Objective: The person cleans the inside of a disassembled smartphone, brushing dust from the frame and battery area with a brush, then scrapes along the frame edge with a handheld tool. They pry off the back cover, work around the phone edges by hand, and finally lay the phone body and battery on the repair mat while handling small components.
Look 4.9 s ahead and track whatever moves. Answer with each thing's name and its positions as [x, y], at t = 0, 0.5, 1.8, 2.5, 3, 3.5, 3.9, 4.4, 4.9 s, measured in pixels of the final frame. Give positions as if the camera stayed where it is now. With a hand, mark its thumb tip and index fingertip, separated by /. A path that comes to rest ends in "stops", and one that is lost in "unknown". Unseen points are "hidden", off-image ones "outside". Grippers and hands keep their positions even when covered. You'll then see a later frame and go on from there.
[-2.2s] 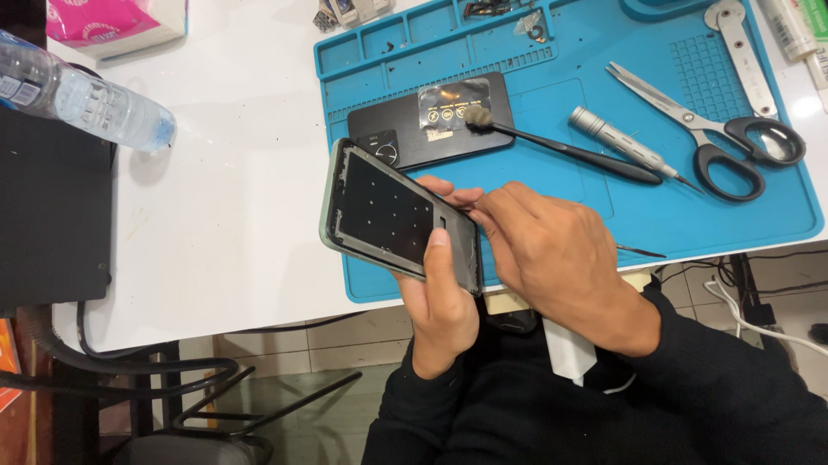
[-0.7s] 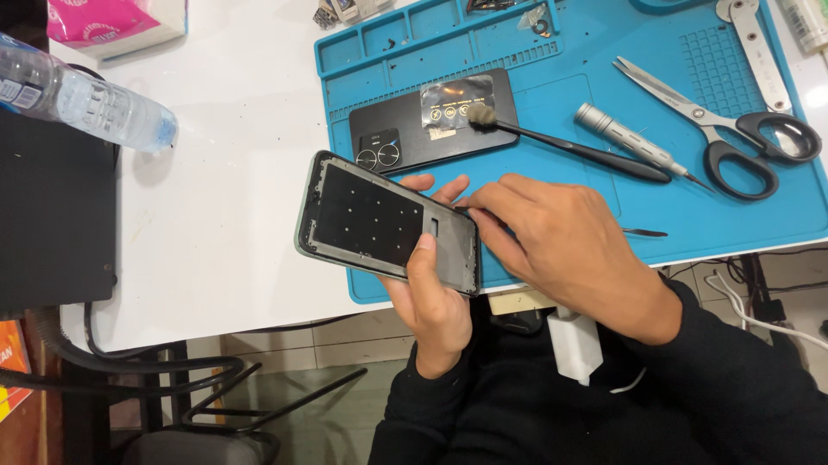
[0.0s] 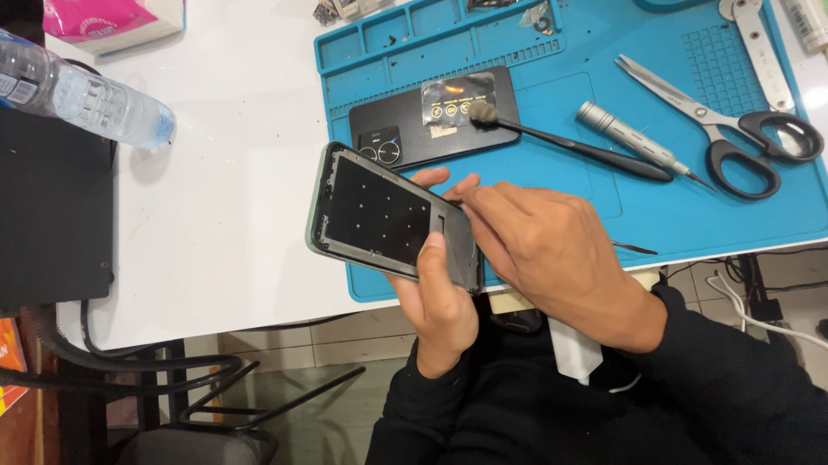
disassembled smartphone body: [395, 220] [398, 221] [423, 217] [394, 222] [393, 227] [381, 225] [382, 227] [377, 234] [259, 272]
black-handled brush: [572, 145] [572, 145] [572, 145] [572, 145] [572, 145] [565, 151] [510, 147] [415, 200] [510, 204]
thin metal pry tool: [556, 227] [548, 228] [535, 221] [520, 209] [490, 203] [584, 153] hidden hidden hidden
left hand: [438, 240]/[401, 174] [443, 240]/[396, 175] [451, 251]/[449, 172] [404, 229]/[352, 173] [388, 229]/[369, 171] [377, 227]/[350, 171] [378, 229]/[341, 178] [391, 241]/[342, 193] [273, 276]/[208, 242]
right hand: [470, 217]/[472, 201] [469, 219]/[475, 208] [509, 223]/[510, 208] [522, 221]/[495, 196] [497, 215]/[471, 179] [580, 176]/[595, 145] [548, 178]/[550, 169] [456, 223]/[466, 211] [536, 222]/[548, 214]

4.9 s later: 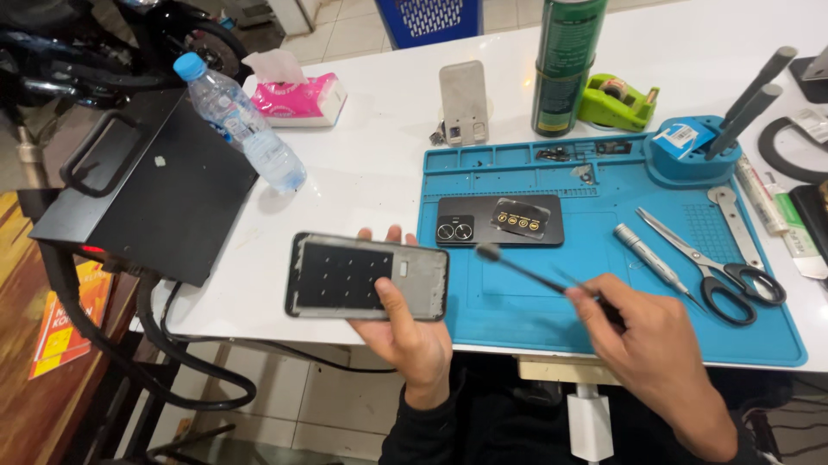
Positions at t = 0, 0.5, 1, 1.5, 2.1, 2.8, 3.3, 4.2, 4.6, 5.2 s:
disassembled smartphone body: [367, 276] [387, 257] [366, 263] [469, 277] [462, 283] [461, 283] [454, 275] [358, 277] [358, 282] [363, 278]
black-handled brush: [550, 284] [537, 281] [515, 323] [498, 266] [497, 279] [487, 276] [471, 299] [526, 306] [506, 285] [535, 311]
left hand: [381, 278]/[338, 248] [382, 263]/[369, 226] [354, 276]/[356, 230] [405, 292]/[479, 237] [399, 287]/[476, 246] [402, 291]/[476, 246] [401, 269]/[468, 234] [307, 302]/[337, 244] [308, 305]/[335, 249] [313, 295]/[341, 243]
right hand: [569, 302]/[578, 300] [554, 286]/[567, 289] [538, 324]/[543, 323] [513, 290]/[528, 280] [515, 300]/[533, 297] [507, 296]/[526, 294] [485, 317]/[512, 321] [535, 325]/[559, 326] [509, 300]/[531, 307] [547, 321]/[563, 317]

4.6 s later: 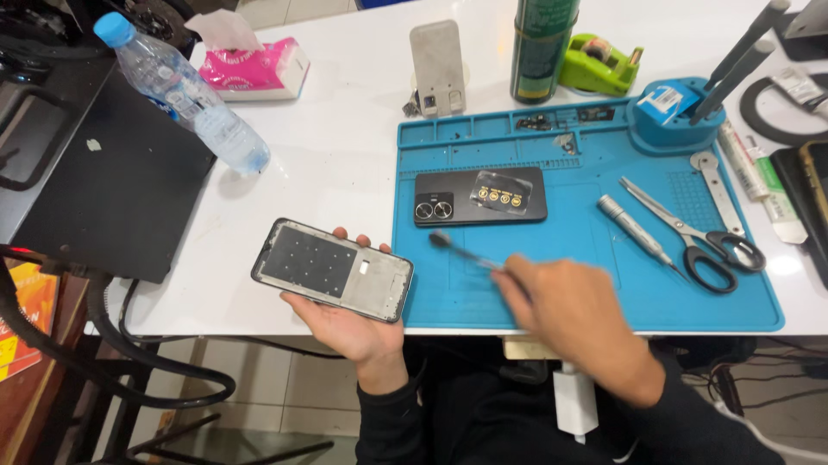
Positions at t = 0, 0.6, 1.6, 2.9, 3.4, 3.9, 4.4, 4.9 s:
disassembled smartphone body: [333, 270] [338, 265] [356, 252] [453, 298] [453, 296] [483, 256] [500, 258] [498, 261]
black-handled brush: [489, 265] [520, 291] [497, 328] [540, 245] stops
thin metal pry tool: hidden hidden hidden [496, 283] [494, 278] [532, 266] [554, 259] [553, 262]
left hand: [279, 297]/[306, 236] [284, 287]/[312, 228] [338, 259]/[319, 244] [401, 251]/[449, 246] [403, 254]/[445, 246] [444, 223]/[458, 203] [491, 240]/[502, 218] [487, 244]/[508, 229]
right hand: [493, 281]/[516, 286] [532, 301]/[548, 295] [512, 328]/[525, 320] [500, 287]/[474, 256] [500, 288]/[477, 254] [494, 350]/[506, 210] [512, 319]/[524, 204] [539, 259]/[520, 229]

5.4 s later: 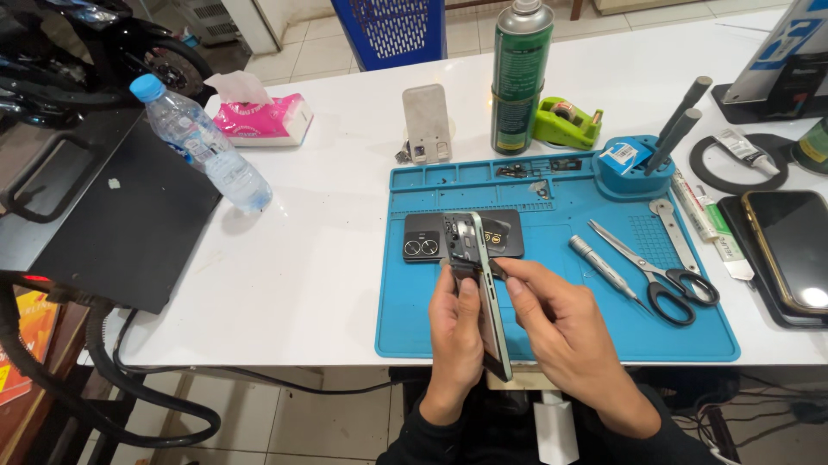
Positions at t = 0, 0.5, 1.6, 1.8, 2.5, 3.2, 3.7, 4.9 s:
disassembled smartphone body: [480, 293] [476, 294] [452, 288] [453, 289] [442, 284] [430, 284] [422, 287] [413, 279]
thin metal pry tool: [524, 289] [519, 290] [525, 336] [524, 340] [527, 351] [531, 361] hidden hidden
left hand: [468, 280]/[481, 261] [464, 280]/[475, 255] [443, 282]/[458, 275] [441, 282]/[458, 275] [424, 277]/[447, 270] [412, 280]/[434, 289] [402, 284]/[426, 295] [392, 280]/[413, 276]
right hand: [510, 288]/[494, 264] [504, 289]/[485, 271] [497, 323]/[485, 292] [499, 328]/[487, 296] [484, 370]/[480, 291] [490, 360]/[474, 307] [496, 359]/[480, 318] [487, 344]/[486, 308]

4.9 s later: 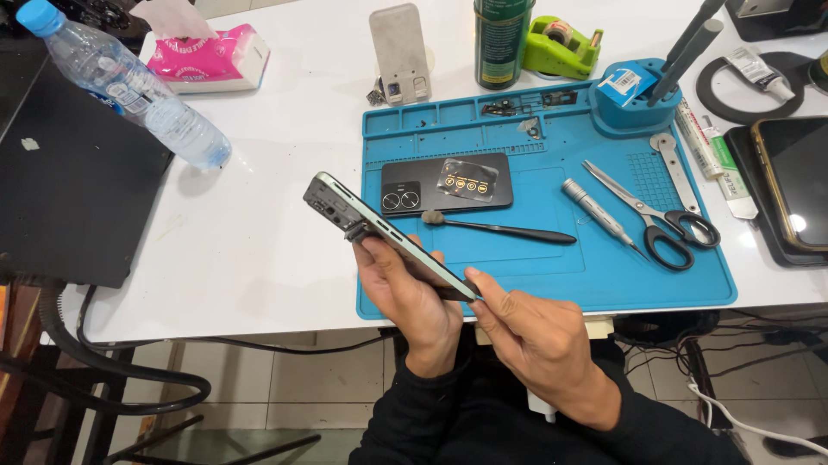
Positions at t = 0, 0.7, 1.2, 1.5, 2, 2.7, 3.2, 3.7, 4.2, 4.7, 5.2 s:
disassembled smartphone body: [391, 238] [441, 236] [424, 235] [407, 228] [404, 230] [408, 229] [411, 228] [412, 230] [412, 232] [404, 228] [382, 237]
thin metal pry tool: hidden [538, 301] [519, 306] [517, 287] [524, 293] [534, 286] [540, 286] [535, 287] [529, 297] [519, 301] [513, 298]
left hand: [368, 240]/[391, 234] [422, 220]/[443, 203] [406, 219]/[430, 206] [389, 217]/[419, 218] [385, 221]/[413, 212] [392, 222]/[413, 210] [396, 222]/[416, 209] [395, 223]/[416, 210] [397, 223]/[417, 210] [380, 218]/[413, 232] [358, 224]/[397, 229]
right hand: [475, 303]/[472, 266] [463, 349]/[483, 310] [433, 346]/[478, 322] [429, 333]/[464, 311] [435, 335]/[489, 307] [440, 333]/[494, 299] [443, 331]/[497, 297] [444, 335]/[495, 304] [450, 337]/[496, 318] [437, 333]/[476, 314] [429, 333]/[478, 317]

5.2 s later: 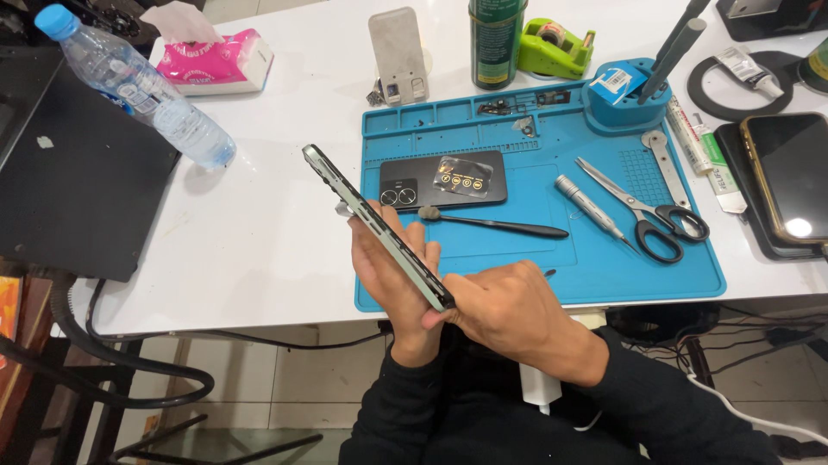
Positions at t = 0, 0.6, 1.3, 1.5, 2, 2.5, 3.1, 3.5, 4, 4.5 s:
disassembled smartphone body: [378, 229] [384, 243] [381, 246] [380, 246] [373, 243] [374, 237] [376, 233] [398, 224] [414, 227] [418, 239]
thin metal pry tool: [505, 288] [508, 263] [503, 258] [502, 260] [499, 268] [503, 259] [500, 259] [493, 255] [483, 250] [479, 264]
left hand: [354, 216]/[392, 221] [375, 227]/[403, 224] [369, 234]/[401, 226] [369, 235]/[400, 227] [360, 242]/[388, 227] [369, 234]/[394, 226] [365, 229]/[395, 228] [388, 232]/[403, 209] [401, 230]/[397, 188] [402, 233]/[417, 200]
right hand: [423, 322]/[471, 306] [437, 328]/[456, 278] [439, 323]/[451, 268] [436, 325]/[448, 266] [463, 294]/[461, 277] [455, 284]/[444, 264] [448, 287]/[442, 276] [459, 266]/[463, 240] [446, 266]/[465, 232] [441, 292]/[462, 245]

